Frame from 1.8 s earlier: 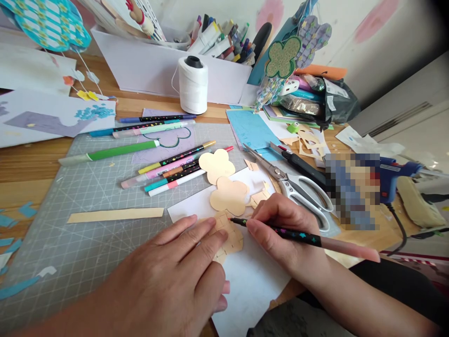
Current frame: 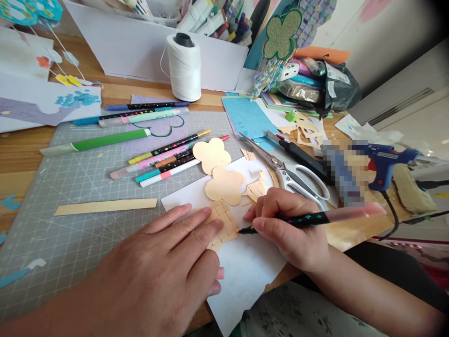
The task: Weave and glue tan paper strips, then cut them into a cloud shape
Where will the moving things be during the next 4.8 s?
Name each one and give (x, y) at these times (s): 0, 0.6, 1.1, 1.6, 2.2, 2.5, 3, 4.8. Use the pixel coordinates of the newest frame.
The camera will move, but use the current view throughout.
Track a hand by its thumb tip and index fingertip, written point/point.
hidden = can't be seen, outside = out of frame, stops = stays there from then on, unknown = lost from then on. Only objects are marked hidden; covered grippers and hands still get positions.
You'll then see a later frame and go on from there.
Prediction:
black patterned marker with pink cap: (310, 219) (306, 222) (293, 220) (294, 218) (300, 218) (301, 218) (307, 216) (304, 225)
right hand: (255, 219)/(277, 234) (245, 207)/(261, 220) (236, 207)/(253, 221) (239, 209)/(259, 225) (244, 215)/(264, 231) (245, 217)/(264, 234) (251, 213)/(270, 229) (241, 222)/(265, 237)

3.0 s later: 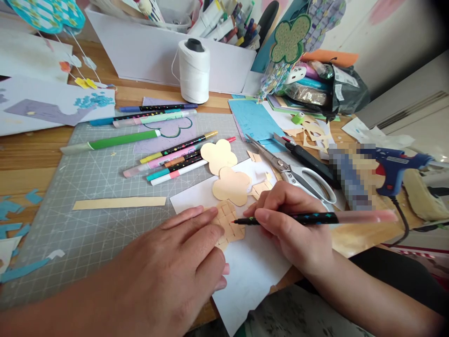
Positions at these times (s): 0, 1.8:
black patterned marker with pink cap: (314, 218) (311, 227)
right hand: (258, 213)/(277, 230) (247, 222)/(272, 237)

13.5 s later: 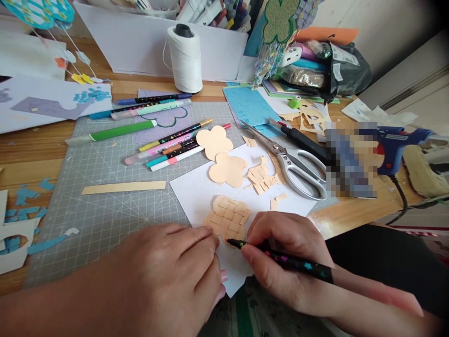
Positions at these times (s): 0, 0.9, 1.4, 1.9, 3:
black patterned marker with pink cap: (319, 271) (304, 257) (300, 248) (293, 249) (293, 239)
right hand: (246, 247)/(262, 261) (237, 239)/(250, 248) (234, 231)/(247, 235) (230, 236)/(242, 245) (232, 223)/(242, 233)

